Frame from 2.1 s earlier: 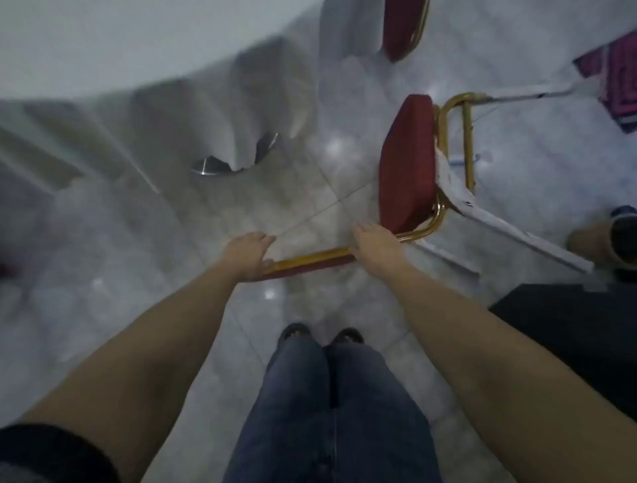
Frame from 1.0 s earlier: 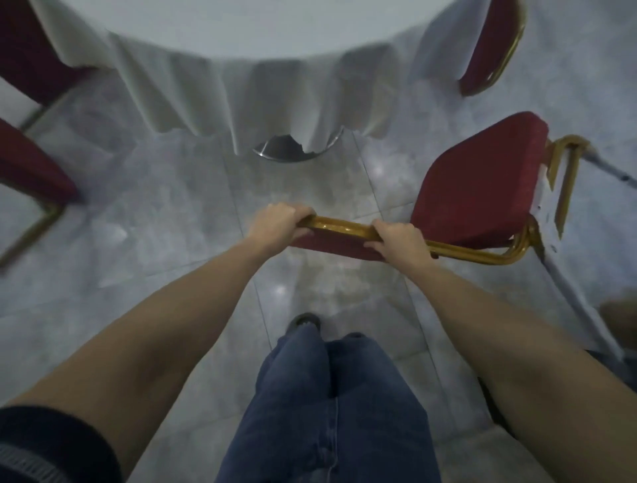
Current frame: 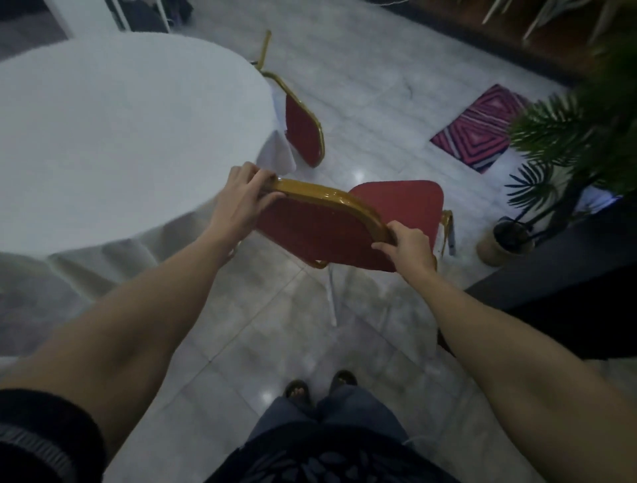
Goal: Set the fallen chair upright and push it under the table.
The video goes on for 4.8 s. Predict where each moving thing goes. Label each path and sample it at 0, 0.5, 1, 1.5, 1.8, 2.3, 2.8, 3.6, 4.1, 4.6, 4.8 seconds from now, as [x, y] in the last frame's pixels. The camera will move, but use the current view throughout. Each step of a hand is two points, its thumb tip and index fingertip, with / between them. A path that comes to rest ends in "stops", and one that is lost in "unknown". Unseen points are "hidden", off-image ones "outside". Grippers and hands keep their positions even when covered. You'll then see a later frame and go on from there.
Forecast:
red banquet chair with white-wrapped legs: [363, 224] [387, 258] [404, 282] [411, 307] [406, 325] [378, 339] [390, 310] [384, 304] [347, 277] [320, 260] [319, 258]
left hand: [283, 193]/[271, 182] [351, 237]/[339, 215] [357, 264]/[354, 234] [338, 276]/[327, 256] [347, 323]/[330, 301] [346, 363]/[335, 339] [375, 354]/[359, 337] [380, 367]/[357, 341] [335, 326]/[308, 295] [302, 304]/[268, 266] [298, 299]/[264, 264]
right hand: [373, 244]/[382, 236] [398, 304]/[407, 298] [419, 338]/[439, 320] [431, 350]/[439, 325] [465, 353]/[467, 328] [463, 325]/[462, 302] [451, 272]/[442, 253] [439, 270]/[426, 250] [395, 235]/[373, 214] [366, 214]/[341, 193] [361, 209]/[340, 192]

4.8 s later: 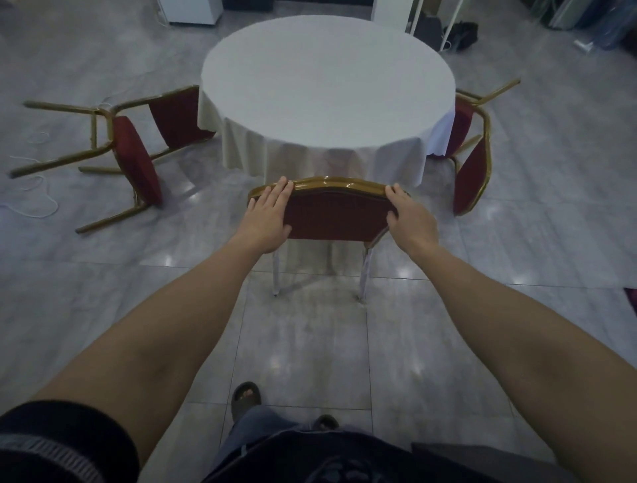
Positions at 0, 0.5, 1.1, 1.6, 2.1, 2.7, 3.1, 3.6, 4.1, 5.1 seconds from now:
red banquet chair with white-wrapped legs: [328, 214] [327, 217] [326, 219] [332, 217] [431, 176] stops
red banquet chair with gold frame: [466, 144] [466, 144] [466, 144] [466, 144] [466, 144] [466, 144] [466, 144] [466, 144] [466, 144] [490, 118]
left hand: [289, 225]/[288, 182] [297, 192]/[289, 184] [293, 191]/[287, 185] [312, 183]/[297, 184] [386, 150]/[377, 131] [518, 126]/[500, 114] [532, 117]/[516, 109] [520, 103]/[506, 100] [511, 143]/[495, 143] [497, 166]/[491, 167]
right hand: [394, 210]/[390, 185] [374, 195]/[388, 194] [373, 195]/[385, 195] [397, 198]/[402, 187] [460, 189]/[493, 170] [592, 154]/[617, 141] [611, 138]/[619, 127] [576, 105]/[571, 98] [531, 125]/[519, 119] [502, 147]/[490, 139]

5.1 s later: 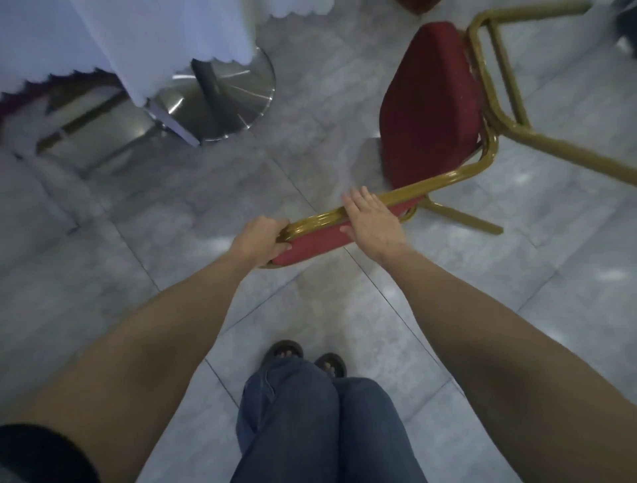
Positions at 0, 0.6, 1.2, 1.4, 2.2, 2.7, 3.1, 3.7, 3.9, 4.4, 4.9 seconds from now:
red banquet chair with gold frame: [423, 159] [395, 111] [491, 166] [478, 199] [473, 181] [477, 179] [475, 171] [531, 206] [554, 214] [513, 180] [421, 92]
left hand: [289, 244]/[285, 234] outside unknown
right hand: [342, 224]/[347, 189] outside outside outside outside outside outside outside outside outside outside

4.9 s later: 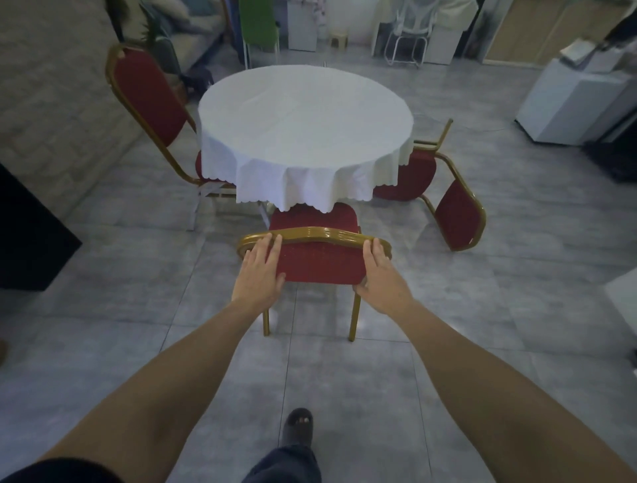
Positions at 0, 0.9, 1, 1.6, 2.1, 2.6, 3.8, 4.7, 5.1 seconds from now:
red banquet chair with gold frame: [315, 254] [311, 237] [311, 238] [301, 239] [306, 239] [330, 237] stops
left hand: [284, 270]/[275, 234] [283, 210]/[280, 195] [283, 203]/[281, 193] [261, 199]/[256, 192] [270, 199]/[263, 194] [314, 179]/[308, 177] [498, 159]/[484, 147] [489, 165]/[469, 166] [496, 202]/[478, 201]
right hand: [355, 283]/[368, 239] [357, 216]/[362, 200] [352, 211]/[362, 200] [328, 203]/[343, 202] [335, 204]/[348, 206] [382, 200]/[392, 180] [562, 175]/[578, 161] [507, 159]/[495, 153] [491, 182]/[479, 179]

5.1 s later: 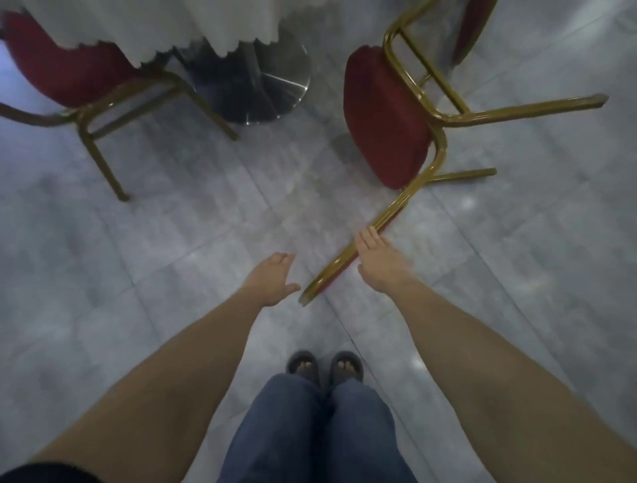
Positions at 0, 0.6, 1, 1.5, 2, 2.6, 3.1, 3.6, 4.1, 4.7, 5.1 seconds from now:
red banquet chair with gold frame: [398, 159] [385, 167] [341, 142] [374, 126] [411, 184] [411, 171] [420, 177] [460, 175] [494, 156] [500, 166] [454, 116]
left hand: [300, 284]/[291, 251] [299, 286]/[291, 281] [183, 211]/[174, 192] [61, 18]/outside [341, 183]/[305, 108] [243, 107]/[246, 46] [371, 236]/[323, 177] outside/[586, 258] outside outside outside
right hand: [364, 255]/[359, 226] [347, 259]/[347, 226] [268, 192]/[280, 178] [444, 158]/[458, 154] [509, 348]/[513, 341] [424, 411]/[537, 345] [614, 426]/outside outside outside outside outside

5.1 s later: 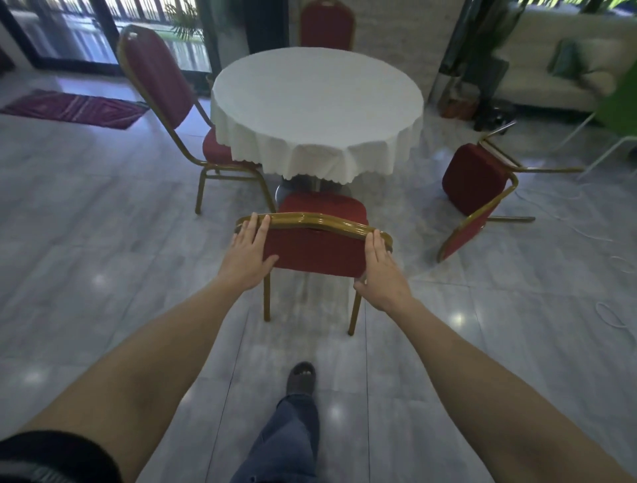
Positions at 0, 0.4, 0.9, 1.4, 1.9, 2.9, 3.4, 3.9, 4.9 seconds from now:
red banquet chair with gold frame: [317, 241] [318, 217] [320, 209] [305, 209] [315, 205] [312, 197] stops
left hand: [277, 253]/[264, 214] [285, 205]/[274, 173] [289, 171]/[287, 159] [264, 167]/[262, 162] [290, 160]/[286, 156] [340, 143]/[336, 139] [443, 155]/[438, 143] [505, 163]/[493, 153] [489, 188]/[474, 185]
right hand: [356, 278]/[374, 231] [352, 227]/[368, 185] [364, 180]/[373, 167] [341, 177]/[354, 178] [366, 168]/[373, 168] [388, 174]/[403, 157] [504, 178]/[528, 164] [563, 173]/[576, 162] [510, 184]/[502, 178]

